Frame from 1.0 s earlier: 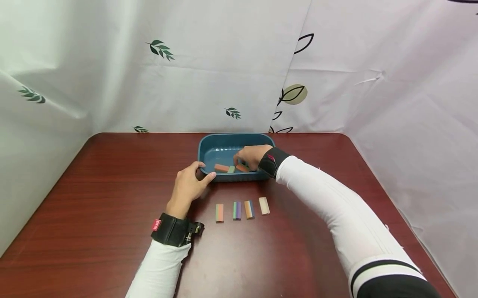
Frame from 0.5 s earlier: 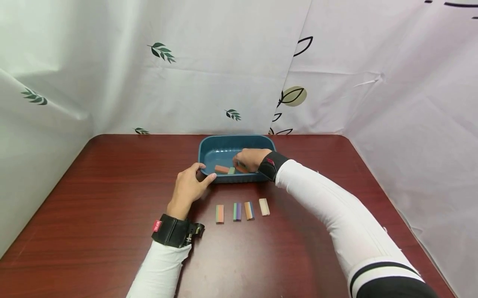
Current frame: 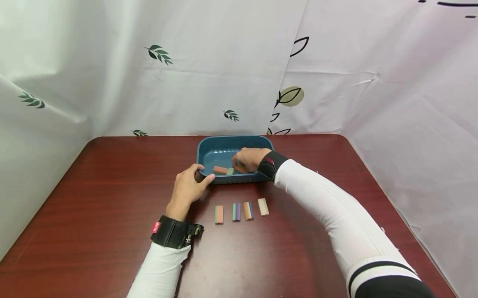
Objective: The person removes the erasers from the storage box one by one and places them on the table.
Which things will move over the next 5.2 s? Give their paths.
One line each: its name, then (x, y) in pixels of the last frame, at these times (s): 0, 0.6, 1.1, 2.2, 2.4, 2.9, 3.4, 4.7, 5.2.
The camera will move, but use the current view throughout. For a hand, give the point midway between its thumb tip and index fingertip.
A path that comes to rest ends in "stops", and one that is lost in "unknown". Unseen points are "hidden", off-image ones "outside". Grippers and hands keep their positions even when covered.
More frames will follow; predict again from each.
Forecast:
orange and green eraser: (240, 167) (243, 162) (250, 162) (269, 185) (272, 189) (276, 196) (274, 201) stops
right hand: (240, 171) (247, 166) (250, 164) (268, 189) (272, 193) (277, 200) (274, 205) (274, 205) (272, 194)

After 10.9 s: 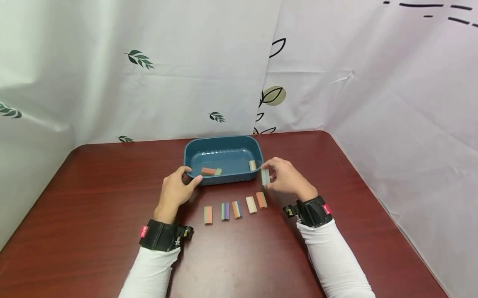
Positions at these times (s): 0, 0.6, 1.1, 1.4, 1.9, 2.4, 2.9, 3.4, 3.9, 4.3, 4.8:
light blue eraser: (265, 176) (270, 186) (269, 192) stops
right hand: (265, 180) (270, 188) (271, 194) (272, 195) (271, 196) (271, 195) (266, 166) (252, 157) (249, 161) (251, 164) (250, 165)

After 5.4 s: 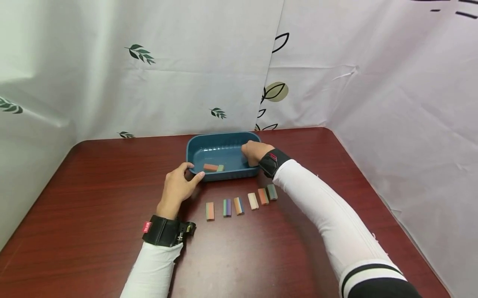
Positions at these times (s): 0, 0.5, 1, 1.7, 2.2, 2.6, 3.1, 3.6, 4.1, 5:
cream striped eraser: hidden hidden (249, 157) (264, 164) (275, 173) (278, 181) (282, 185) (281, 188) (280, 189) (279, 191)
right hand: (250, 162) (248, 158) (248, 156) (263, 165) (274, 175) (279, 183) (283, 187) (282, 189) (281, 191) (248, 165)

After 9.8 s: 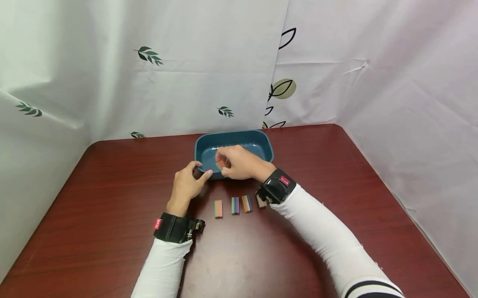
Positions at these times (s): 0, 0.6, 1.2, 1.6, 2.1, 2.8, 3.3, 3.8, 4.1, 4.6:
orange and green eraser: (222, 165) (223, 194) (224, 223) (225, 226) stops
right hand: (221, 166) (223, 195) (223, 219) (224, 222) (226, 222) (223, 221) (225, 178) (227, 161) (224, 163) (226, 168)

